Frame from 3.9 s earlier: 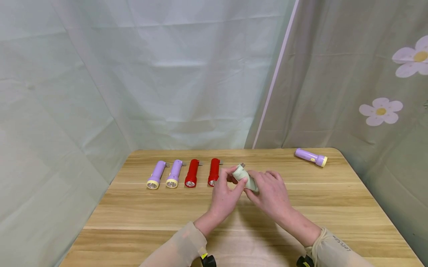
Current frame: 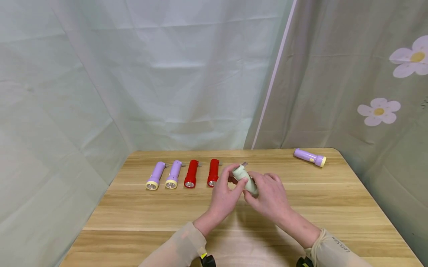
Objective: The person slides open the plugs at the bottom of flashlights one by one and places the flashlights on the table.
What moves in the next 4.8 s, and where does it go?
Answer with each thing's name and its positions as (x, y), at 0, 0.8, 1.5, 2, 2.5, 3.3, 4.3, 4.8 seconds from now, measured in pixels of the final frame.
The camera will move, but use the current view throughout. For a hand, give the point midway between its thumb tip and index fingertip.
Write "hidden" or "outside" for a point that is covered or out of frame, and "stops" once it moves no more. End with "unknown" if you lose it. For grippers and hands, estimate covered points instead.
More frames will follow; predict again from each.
pale green flashlight: (246, 180) (248, 176) (251, 172) (250, 170) (244, 171) (237, 167) stops
left hand: (237, 173) (233, 169) (223, 180) (213, 191) (214, 201) (212, 206) stops
right hand: (240, 184) (243, 181) (245, 176) (242, 173) (238, 172) (231, 170) stops

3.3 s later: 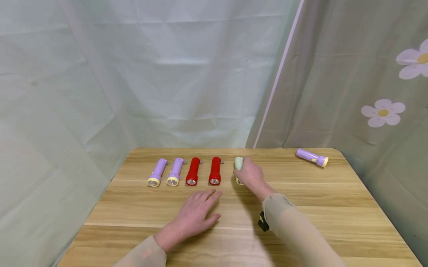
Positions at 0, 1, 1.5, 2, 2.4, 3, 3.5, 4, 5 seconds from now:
purple flashlight with yellow rim: (312, 157) (312, 157) (312, 157) (312, 157) (312, 157) (312, 157) (308, 156) (307, 155) (304, 170)
left hand: (214, 204) (215, 204) (216, 204) (224, 202) (241, 202) (263, 213) unknown
right hand: (233, 169) (233, 168) (233, 170) (244, 164) (269, 166) (307, 164) (305, 160) (304, 158) (303, 173)

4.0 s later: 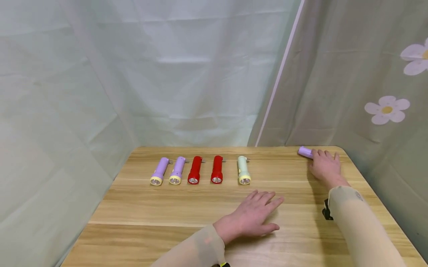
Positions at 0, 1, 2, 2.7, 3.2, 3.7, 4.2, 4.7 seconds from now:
purple flashlight with yellow rim: (310, 154) (307, 168) (307, 171) (300, 170) (277, 171) (262, 176) (251, 174) (248, 175)
right hand: (307, 156) (306, 171) (302, 173) (294, 174) (272, 175) (256, 179) (246, 178) (242, 178)

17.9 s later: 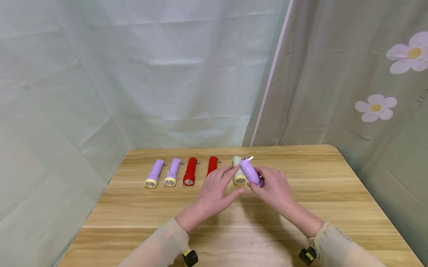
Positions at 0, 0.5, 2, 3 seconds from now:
purple flashlight with yellow rim: (251, 173) (256, 168) (261, 165) (261, 166)
left hand: (234, 178) (232, 192) (230, 210) (228, 211)
right hand: (243, 177) (248, 172) (254, 171) (255, 170)

